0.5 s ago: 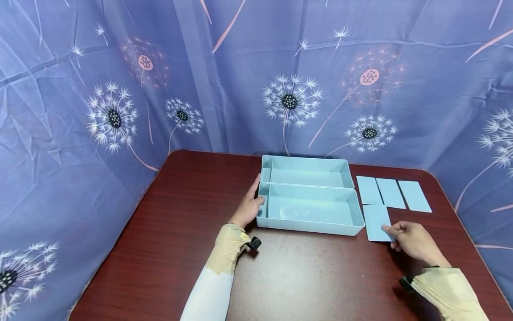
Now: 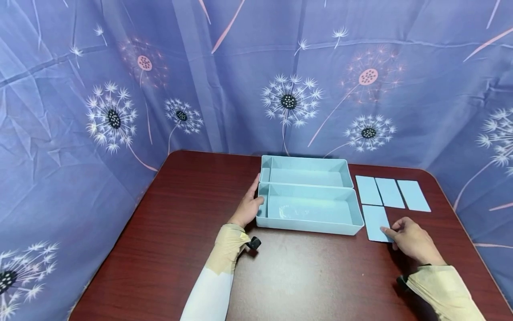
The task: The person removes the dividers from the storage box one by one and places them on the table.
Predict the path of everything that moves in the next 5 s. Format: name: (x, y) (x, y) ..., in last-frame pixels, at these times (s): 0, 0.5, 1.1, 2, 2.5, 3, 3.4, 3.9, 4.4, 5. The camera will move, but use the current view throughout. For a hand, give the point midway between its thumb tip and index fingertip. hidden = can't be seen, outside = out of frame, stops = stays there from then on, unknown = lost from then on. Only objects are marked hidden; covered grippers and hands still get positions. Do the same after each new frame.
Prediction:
right hand: (391, 228) (392, 231) (378, 212) (301, 203) (271, 200) (269, 196) stops

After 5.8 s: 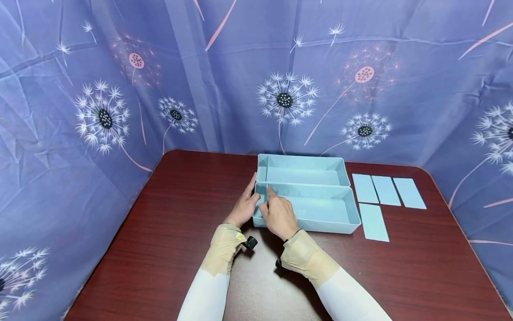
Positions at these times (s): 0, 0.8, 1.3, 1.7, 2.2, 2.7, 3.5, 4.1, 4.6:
light blue plastic divider: (267, 195) (268, 196) (269, 196) (271, 195) (286, 194) (314, 190) (373, 190) (398, 208) (407, 218)
right hand: (269, 194) (270, 193) (270, 194) (274, 192) (294, 187) (324, 184) (385, 192) (409, 208) (417, 217)

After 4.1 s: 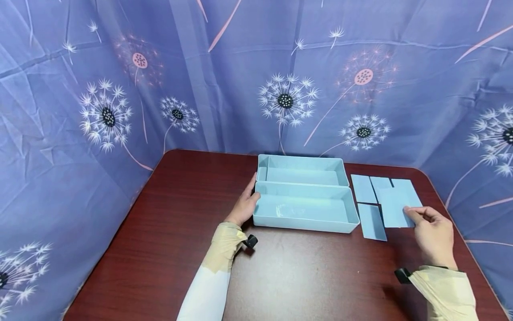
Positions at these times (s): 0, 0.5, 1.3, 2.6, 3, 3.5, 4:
light blue plastic divider: (396, 207) (404, 217) (397, 223) (392, 223) stops
right hand: (406, 208) (414, 217) (414, 224) (394, 216) (353, 190) (286, 169) (269, 170)

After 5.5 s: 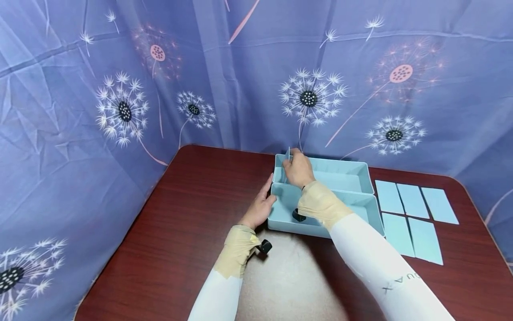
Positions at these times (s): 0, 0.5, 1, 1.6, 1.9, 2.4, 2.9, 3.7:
light blue plastic divider: (288, 163) (296, 162) (320, 167) (391, 186) (430, 200) (465, 239) (461, 245) (457, 245)
right hand: (291, 154) (302, 155) (329, 166) (402, 186) (444, 208) (483, 237) (479, 242) (477, 244)

